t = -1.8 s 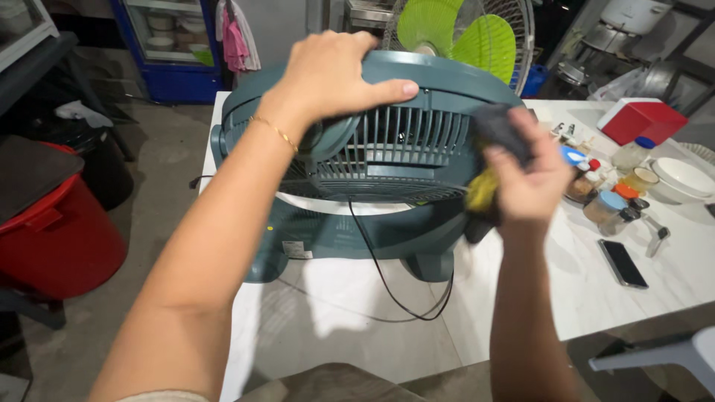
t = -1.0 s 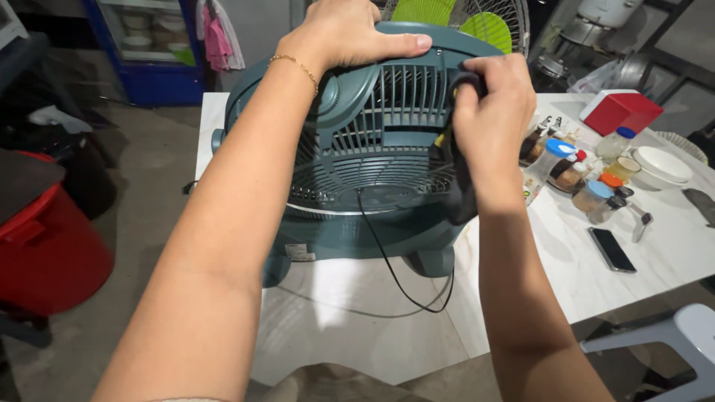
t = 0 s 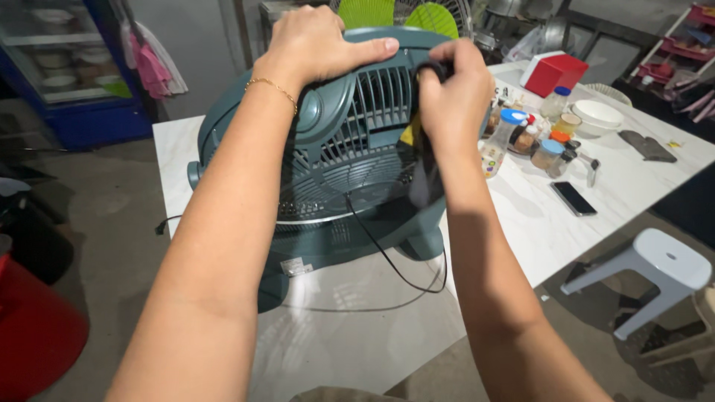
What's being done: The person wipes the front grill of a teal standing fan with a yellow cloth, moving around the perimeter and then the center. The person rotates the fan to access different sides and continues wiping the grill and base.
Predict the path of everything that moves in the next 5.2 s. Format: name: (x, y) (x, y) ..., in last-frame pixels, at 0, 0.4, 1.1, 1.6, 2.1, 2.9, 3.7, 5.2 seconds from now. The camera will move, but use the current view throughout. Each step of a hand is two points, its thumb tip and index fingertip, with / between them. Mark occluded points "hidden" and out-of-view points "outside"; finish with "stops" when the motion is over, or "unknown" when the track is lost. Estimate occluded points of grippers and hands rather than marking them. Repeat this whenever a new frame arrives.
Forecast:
teal fan: (344, 159) (336, 156) (331, 156) (330, 156) (329, 157) (332, 161) (337, 162) (327, 157)
yellow and dark gray cloth: (420, 138) (408, 181) (418, 172) (426, 166) (422, 176) (404, 163) (405, 169) (413, 158)
left hand: (389, 53)/(332, 48) (393, 53)/(336, 43) (396, 53)/(336, 43) (393, 50)/(335, 41) (387, 50)/(330, 47) (389, 56)/(331, 51) (393, 57)/(337, 52) (388, 50)/(336, 33)
right hand: (434, 71)/(439, 60) (429, 137)/(427, 119) (432, 117)/(438, 108) (428, 96)/(433, 87) (430, 126)/(429, 111) (411, 89)/(427, 66) (421, 96)/(415, 76) (412, 84)/(416, 62)

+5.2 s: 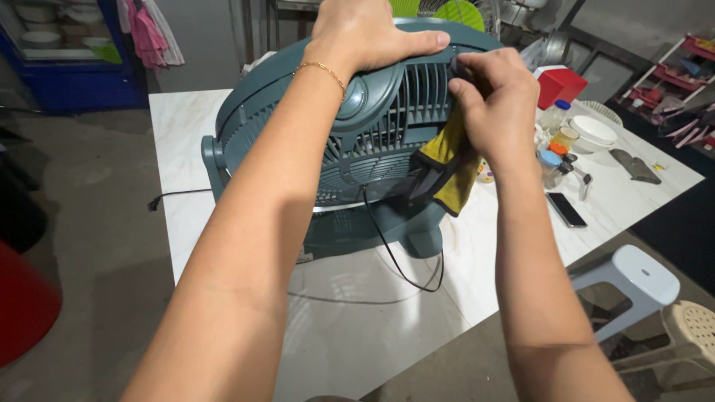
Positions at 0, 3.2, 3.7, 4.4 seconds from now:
yellow and dark gray cloth: (449, 154) (428, 195) (422, 217) (433, 188)
left hand: (440, 44)/(384, 22) (434, 55)/(386, 22) (431, 56)/(382, 25) (434, 50)/(382, 25)
right hand: (458, 80)/(467, 59) (444, 121)/(442, 101) (435, 150)/(433, 131) (441, 91)/(447, 83)

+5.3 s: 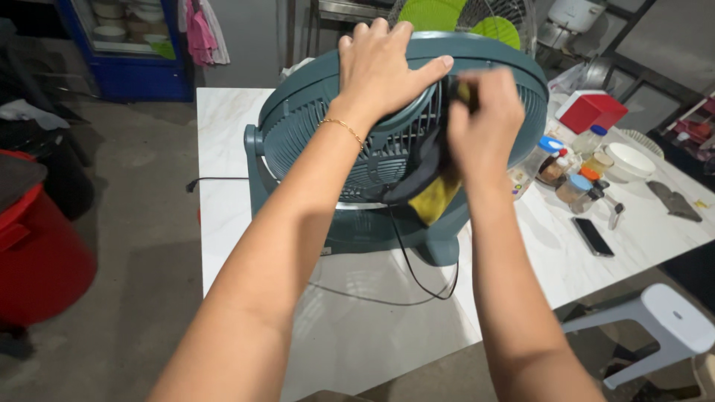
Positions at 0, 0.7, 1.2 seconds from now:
yellow and dark gray cloth: (433, 170) (427, 187) (430, 195)
right hand: (463, 102)/(465, 81) (455, 115)/(455, 95) (452, 122)/(446, 99)

